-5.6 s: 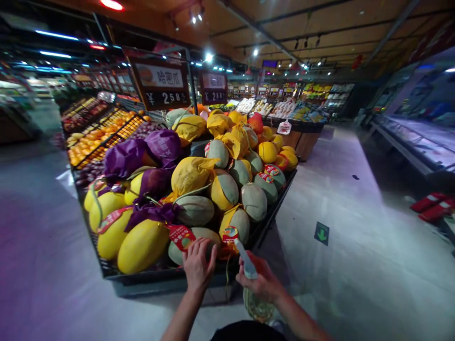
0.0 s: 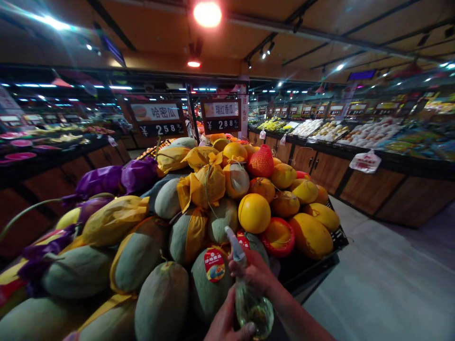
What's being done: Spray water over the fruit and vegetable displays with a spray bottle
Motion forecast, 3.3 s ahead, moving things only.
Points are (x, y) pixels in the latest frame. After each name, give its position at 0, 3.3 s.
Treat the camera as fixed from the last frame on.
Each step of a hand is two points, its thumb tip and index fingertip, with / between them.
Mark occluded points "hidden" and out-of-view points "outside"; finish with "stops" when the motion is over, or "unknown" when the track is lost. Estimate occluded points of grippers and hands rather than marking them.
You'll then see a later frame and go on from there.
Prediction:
clear spray bottle: (250, 298) (288, 239)
left hand: (255, 333)/(251, 283) (297, 261)/(282, 237)
right hand: (229, 264)/(231, 265) (275, 207)/(274, 215)

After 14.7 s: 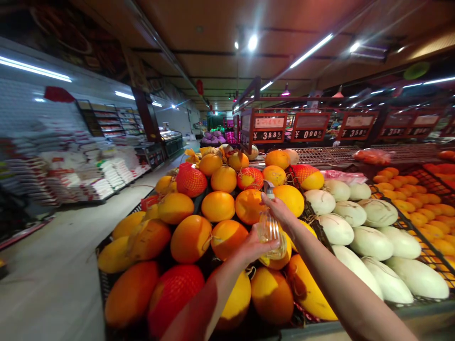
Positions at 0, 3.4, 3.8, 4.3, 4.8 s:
clear spray bottle: (271, 229) outside outside outside outside
right hand: (259, 193)/(260, 201) outside/(288, 325) outside outside outside

